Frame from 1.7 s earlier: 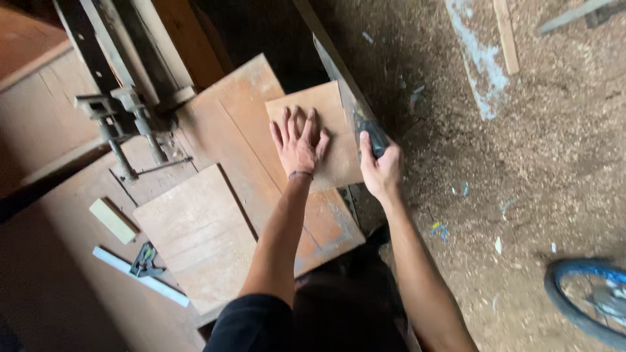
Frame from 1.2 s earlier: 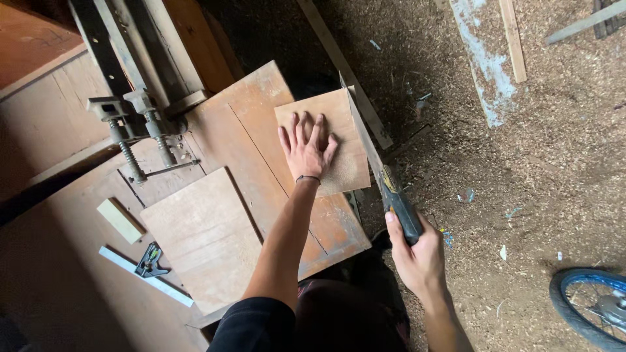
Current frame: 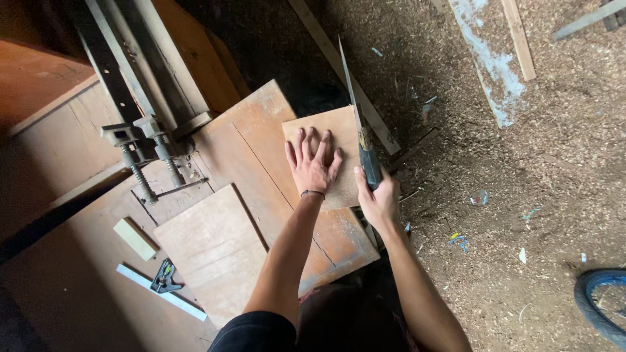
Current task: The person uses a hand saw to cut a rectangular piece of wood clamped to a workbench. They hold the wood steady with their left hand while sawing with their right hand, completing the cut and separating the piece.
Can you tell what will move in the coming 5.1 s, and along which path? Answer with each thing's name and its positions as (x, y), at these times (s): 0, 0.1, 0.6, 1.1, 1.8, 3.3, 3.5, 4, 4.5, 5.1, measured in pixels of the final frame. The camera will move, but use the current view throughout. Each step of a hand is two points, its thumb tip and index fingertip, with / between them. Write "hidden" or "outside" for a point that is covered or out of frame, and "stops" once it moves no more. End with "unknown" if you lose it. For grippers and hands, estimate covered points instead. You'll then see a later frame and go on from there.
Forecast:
hand saw with black and orange handle: (360, 132) (367, 140) (366, 138) (363, 113) (364, 121) (363, 135) (365, 133) (376, 164) (378, 169) (361, 163)
left hand: (338, 151)/(326, 130) (339, 151)/(326, 129) (337, 150)/(326, 129) (339, 151)/(326, 129) (338, 150)/(325, 128) (338, 154)/(326, 133) (338, 154)/(325, 133) (338, 152)/(326, 131) (340, 156)/(330, 132) (325, 155)/(308, 137)
right hand: (360, 169)/(361, 176) (373, 186)/(374, 193) (364, 181)/(365, 186) (366, 148)/(367, 157) (366, 156)/(366, 163) (362, 178)/(362, 188) (364, 180)/(363, 191) (380, 211)/(381, 221) (379, 211)/(383, 226) (364, 214)/(377, 224)

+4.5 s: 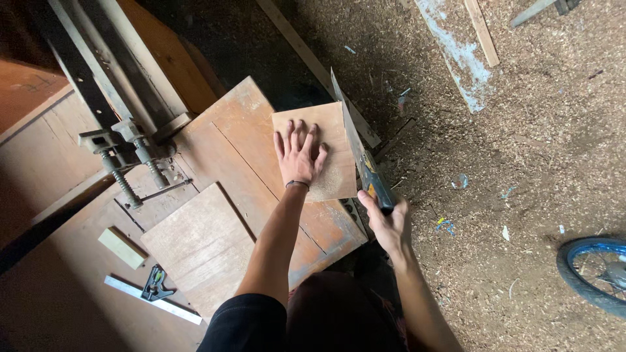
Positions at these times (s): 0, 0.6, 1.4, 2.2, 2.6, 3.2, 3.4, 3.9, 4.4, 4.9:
hand saw with black and orange handle: (360, 154) (343, 148) (341, 141) (337, 143) (340, 150) (352, 173) (347, 164) (350, 159) (350, 156) (348, 148)
small tan plywood board: (315, 154) (304, 155) (304, 155) (303, 154) (306, 153) (304, 155) (301, 152) stops
left hand: (324, 147)/(313, 124) (309, 147)/(292, 131) (311, 148)/(295, 130) (307, 146)/(293, 126) (311, 146)/(295, 125) (310, 148)/(293, 127) (305, 145)/(287, 126) stops
right hand: (364, 194)/(369, 208) (348, 197)/(362, 206) (351, 176)/(354, 187) (343, 190)/(347, 198) (344, 197)/(347, 202) (359, 216)/(361, 221) (359, 212)/(363, 216) (365, 202)/(374, 210) stops

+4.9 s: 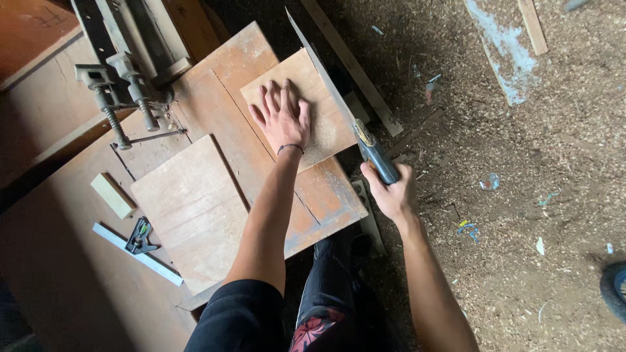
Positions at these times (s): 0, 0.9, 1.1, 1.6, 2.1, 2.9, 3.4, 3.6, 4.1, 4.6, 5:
hand saw with black and orange handle: (349, 114) (353, 114) (355, 130) (355, 136) (355, 135) (356, 132) (346, 112) (354, 139) (372, 153) (387, 184) (377, 157)
left hand: (303, 103)/(284, 82) (307, 104)/(288, 81) (308, 104)/(288, 81) (308, 104)/(288, 82) (310, 104)/(291, 82) (313, 105)/(297, 81) (302, 95)/(283, 75) stops
right hand: (366, 174)/(370, 182) (368, 176)/(373, 182) (372, 188)/(373, 192) (375, 199)/(378, 206) (369, 197)/(370, 202) (365, 194)/(367, 199) (359, 178)/(362, 183) (372, 204)/(375, 209) (401, 211)/(401, 214) (415, 246)/(416, 251) (403, 221)/(404, 229)

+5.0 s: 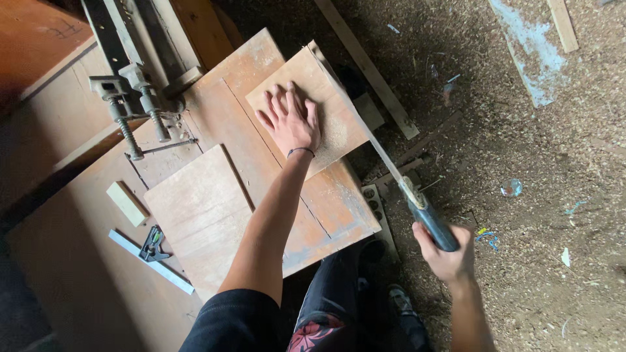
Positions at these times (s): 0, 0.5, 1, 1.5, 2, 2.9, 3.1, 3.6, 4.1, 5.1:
hand saw with black and orange handle: (388, 162) (400, 188) (392, 160) (390, 166) (386, 166) (388, 168) (391, 166) (387, 168) (383, 165) (378, 110)
left hand: (309, 102)/(289, 83) (311, 101)/(289, 82) (310, 101)/(289, 82) (313, 100)/(294, 80) (313, 99)/(295, 78) (311, 97)/(291, 75) (310, 97)/(291, 76) (310, 98)/(292, 77) (310, 99)/(292, 77) (317, 90)/(295, 68)
right hand: (416, 230)/(418, 237) (427, 254)/(430, 260) (419, 222)/(422, 227) (413, 234)/(420, 241) (407, 236)/(416, 248) (410, 240)/(418, 250) (414, 235)/(422, 246) (406, 237)/(415, 247) (406, 231)/(409, 240) (405, 173)/(413, 193)

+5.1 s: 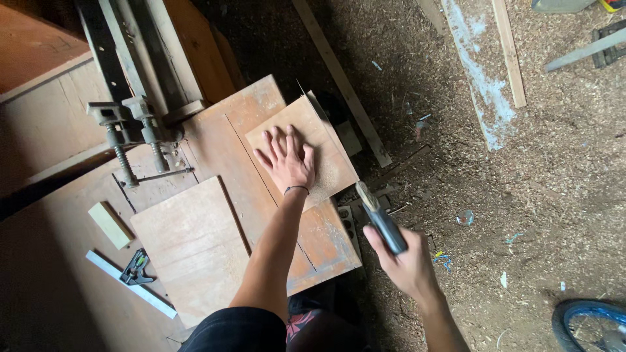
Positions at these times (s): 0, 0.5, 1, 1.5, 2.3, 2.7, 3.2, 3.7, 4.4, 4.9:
hand saw with black and orange handle: (356, 181) (321, 115) (324, 120) (356, 166) (320, 115) (351, 169) (357, 184) (340, 157) (338, 156) (366, 198)
right hand: (373, 235)/(379, 248) (328, 145)/(334, 163) (331, 159)/(336, 177) (378, 216)/(380, 233) (328, 156)/(331, 171) (372, 224)/(372, 236) (374, 241)/(379, 260) (343, 207)/(348, 222) (340, 207)/(344, 224) (382, 255)/(386, 276)

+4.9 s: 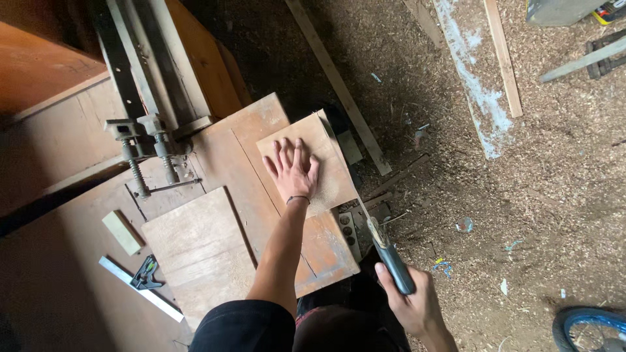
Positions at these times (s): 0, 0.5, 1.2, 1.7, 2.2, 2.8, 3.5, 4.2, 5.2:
hand saw with black and orange handle: (366, 212) (346, 174) (358, 191) (334, 139) (336, 131) (355, 187) (364, 195) (376, 211) (403, 193)
small tan plywood board: (308, 164) (305, 166) (309, 163) (306, 164) (308, 165) (316, 171) (318, 167) (321, 177) (326, 178)
left hand: (314, 158)/(298, 140) (315, 158)/(298, 138) (316, 157)/(299, 138) (318, 159)/(302, 140) (317, 158)/(302, 138) (327, 166)/(315, 143) (325, 163)/(311, 141) (332, 172)/(323, 146) (334, 177)/(330, 152)
right hand: (382, 268)/(386, 288) (356, 221)/(360, 236) (371, 243)/(376, 261) (337, 180)/(341, 197) (346, 165)/(349, 180) (359, 236)/(366, 259) (370, 249)/(370, 259) (383, 260)/(379, 265) (423, 194)/(427, 205)

